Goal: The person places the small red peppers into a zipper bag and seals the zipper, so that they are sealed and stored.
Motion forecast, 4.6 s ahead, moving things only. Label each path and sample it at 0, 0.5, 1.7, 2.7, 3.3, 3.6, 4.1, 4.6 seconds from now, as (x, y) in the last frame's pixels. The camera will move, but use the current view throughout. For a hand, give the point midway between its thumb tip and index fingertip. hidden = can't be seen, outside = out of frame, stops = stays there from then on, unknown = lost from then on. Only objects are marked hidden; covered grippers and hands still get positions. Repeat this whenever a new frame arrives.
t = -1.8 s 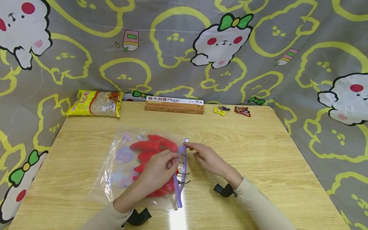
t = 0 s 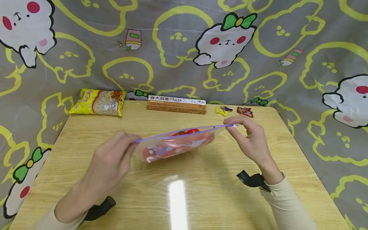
clear zipper bag of red peppers: (179, 143) (170, 142) (168, 145) (166, 144) (172, 144) (175, 141) (176, 140) (175, 146)
left hand: (148, 141) (129, 109) (222, 116) (207, 114) (176, 109) (150, 107) (148, 106) (153, 117)
right hand: (232, 127) (229, 111) (225, 116) (221, 115) (226, 113) (230, 112) (230, 106) (195, 120)

